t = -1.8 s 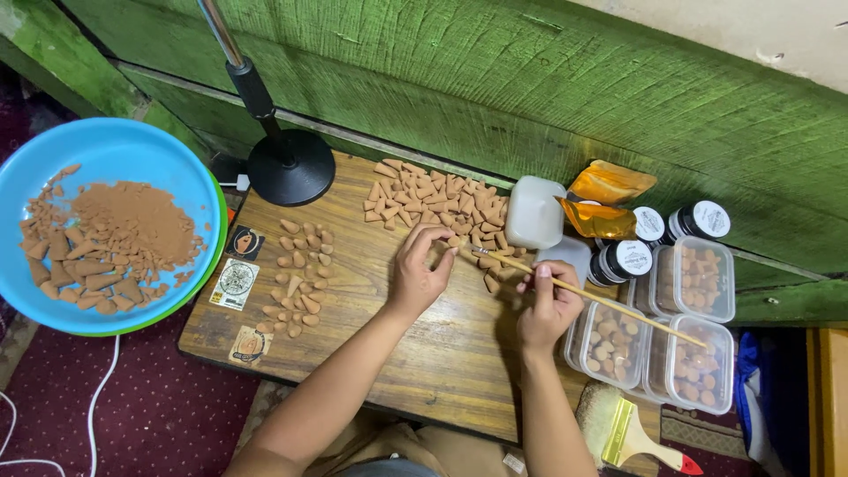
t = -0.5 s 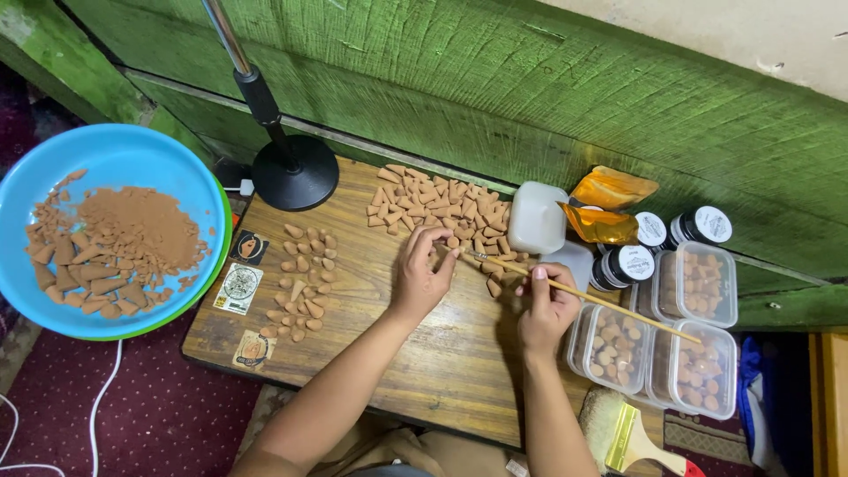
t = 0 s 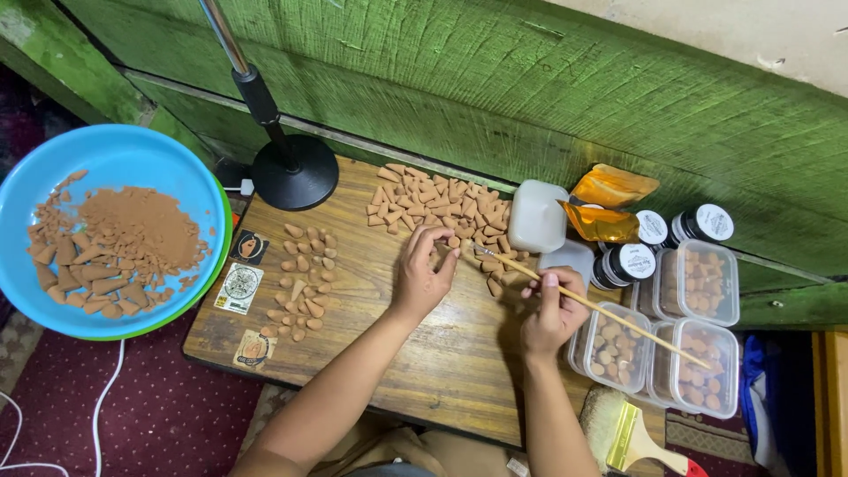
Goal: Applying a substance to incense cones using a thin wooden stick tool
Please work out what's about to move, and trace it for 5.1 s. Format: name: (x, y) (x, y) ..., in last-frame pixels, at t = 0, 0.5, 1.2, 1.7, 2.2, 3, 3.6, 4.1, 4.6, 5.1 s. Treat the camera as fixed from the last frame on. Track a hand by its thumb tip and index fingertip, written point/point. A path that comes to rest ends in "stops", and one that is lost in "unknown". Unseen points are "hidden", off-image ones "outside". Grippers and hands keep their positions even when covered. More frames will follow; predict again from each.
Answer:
thin long wooden paintbrush: (590, 305) (591, 300) (596, 308) (591, 305) (595, 326) (593, 315) (595, 323) (600, 308) (595, 298) (598, 312)
left hand: (454, 249)/(452, 236) (456, 252)/(456, 239) (457, 249)/(459, 243) (461, 250)/(461, 246) (459, 255)/(462, 246) (464, 257)/(465, 247) (462, 256)/(461, 249) (464, 253)/(461, 247) (462, 249)/(458, 243) (465, 253)/(466, 247)

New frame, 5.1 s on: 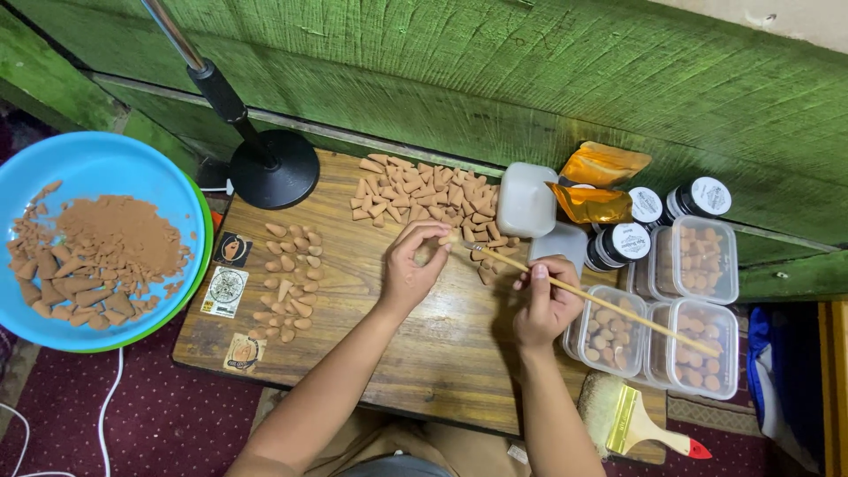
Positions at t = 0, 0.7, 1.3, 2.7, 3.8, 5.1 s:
thin long wooden paintbrush: (588, 297) (586, 298) (592, 305) (573, 306) (579, 300) (529, 289)
small brown incense cone: (447, 237) (442, 229) (444, 230) (447, 232) (445, 233) (357, 294)
left hand: (449, 244)/(448, 238) (441, 236)/(447, 221) (444, 236)/(445, 231) (440, 242)/(442, 237) (442, 242)/(435, 237) (361, 302)/(357, 292)
right hand: (542, 264)/(532, 267) (548, 262)/(537, 265) (551, 268)/(538, 271) (522, 263)/(514, 268) (538, 264)/(527, 269) (494, 275)/(486, 278)

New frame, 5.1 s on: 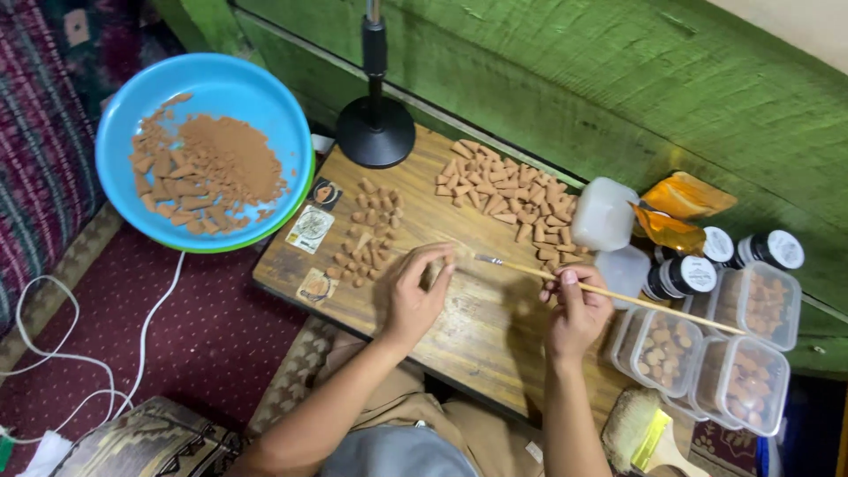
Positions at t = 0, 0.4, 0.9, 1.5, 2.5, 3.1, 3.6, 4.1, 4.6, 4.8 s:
thin long wooden paintbrush: (603, 291) (519, 295) (510, 298) (509, 297) (674, 303) (659, 304) (657, 302) (669, 303) (658, 289) (660, 290)
small brown incense cone: (450, 254) (411, 271) (368, 290) (369, 286) (379, 280) stops
left hand: (451, 262)/(453, 252) (374, 295)/(369, 286) (372, 291)/(363, 289) (373, 293)/(363, 285) (529, 243)/(521, 240) (527, 238)/(530, 232) (528, 239)/(530, 232) (528, 231)/(531, 224) (536, 227)/(530, 223) (528, 234)/(522, 229)
right hand: (572, 271)/(561, 273) (481, 278)/(473, 284) (476, 279)/(469, 284) (475, 279)/(467, 285) (637, 259)/(623, 261) (615, 264)/(603, 267) (612, 257)/(602, 265) (633, 263)/(619, 265) (647, 269)/(634, 269) (635, 263)/(623, 265)

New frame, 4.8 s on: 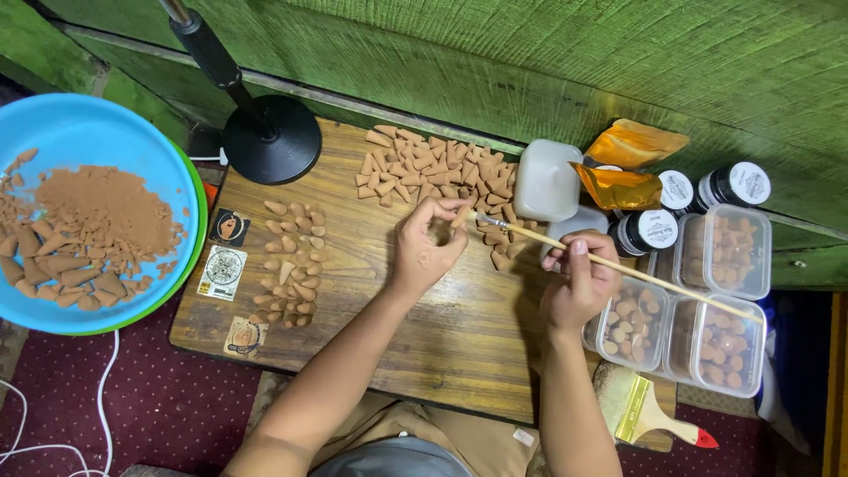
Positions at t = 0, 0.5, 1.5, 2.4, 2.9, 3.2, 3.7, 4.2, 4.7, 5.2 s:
thin long wooden paintbrush: (612, 264) (615, 279) (618, 284) (616, 297) (615, 292) (615, 300) (618, 296) (612, 281) (611, 284) (625, 296)
left hand: (461, 226)/(452, 224) (462, 219)/(464, 207) (462, 217)/(467, 199) (465, 222)/(465, 209) (465, 221)/(463, 207) (468, 221)/(462, 209) (465, 221)/(459, 207) (464, 220)/(459, 206) (465, 220)/(459, 204) (464, 220)/(461, 210)
right hand: (581, 238)/(570, 241) (579, 251)/(565, 251) (570, 249)/(559, 254) (562, 252)/(552, 256) (567, 258)/(554, 259) (562, 258)/(550, 259) (577, 262)/(561, 260) (566, 247)/(553, 249) (568, 252)/(554, 252) (573, 256)/(560, 256)

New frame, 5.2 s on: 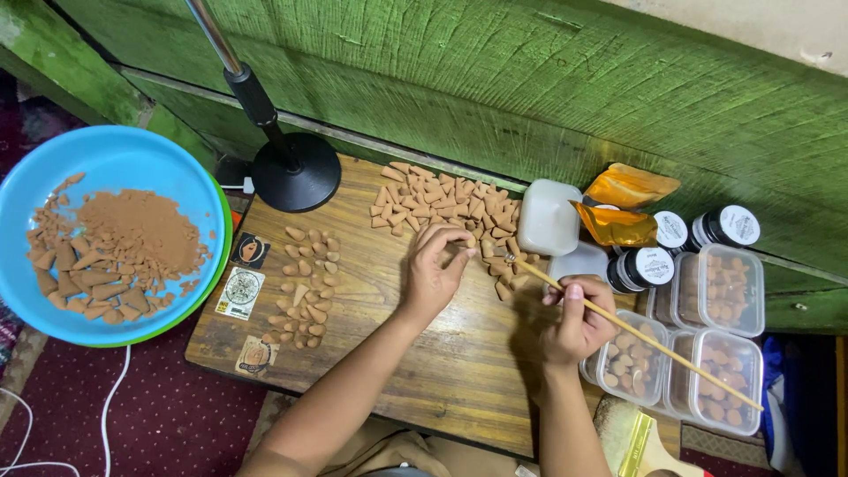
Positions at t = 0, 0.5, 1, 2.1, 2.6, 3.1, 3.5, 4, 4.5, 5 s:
thin long wooden paintbrush: (625, 326) (624, 315) (616, 322) (596, 360) (587, 389) (595, 350) (589, 315) (591, 313) (600, 301) (603, 306)
small brown incense cone: (472, 246) (472, 244) (474, 249) (455, 293) (444, 307) (447, 287) (452, 260) (447, 259) (455, 238) (452, 242)
left hand: (473, 250)/(470, 241) (479, 250)/(475, 238) (474, 258)/(478, 244) (459, 301)/(447, 284) (448, 320)/(440, 301) (445, 296)/(444, 290) (453, 267)/(455, 259) (449, 265)/(451, 254) (454, 244)/(455, 226) (448, 244)/(449, 235)
right hand: (576, 286)/(563, 287) (580, 282)/(569, 284) (570, 286)/(556, 288) (557, 326)/(544, 328) (545, 349)/(531, 346) (554, 315)/(543, 314) (554, 287)/(540, 288) (559, 287)/(546, 287) (565, 274)/(553, 273) (560, 272)/(551, 273)

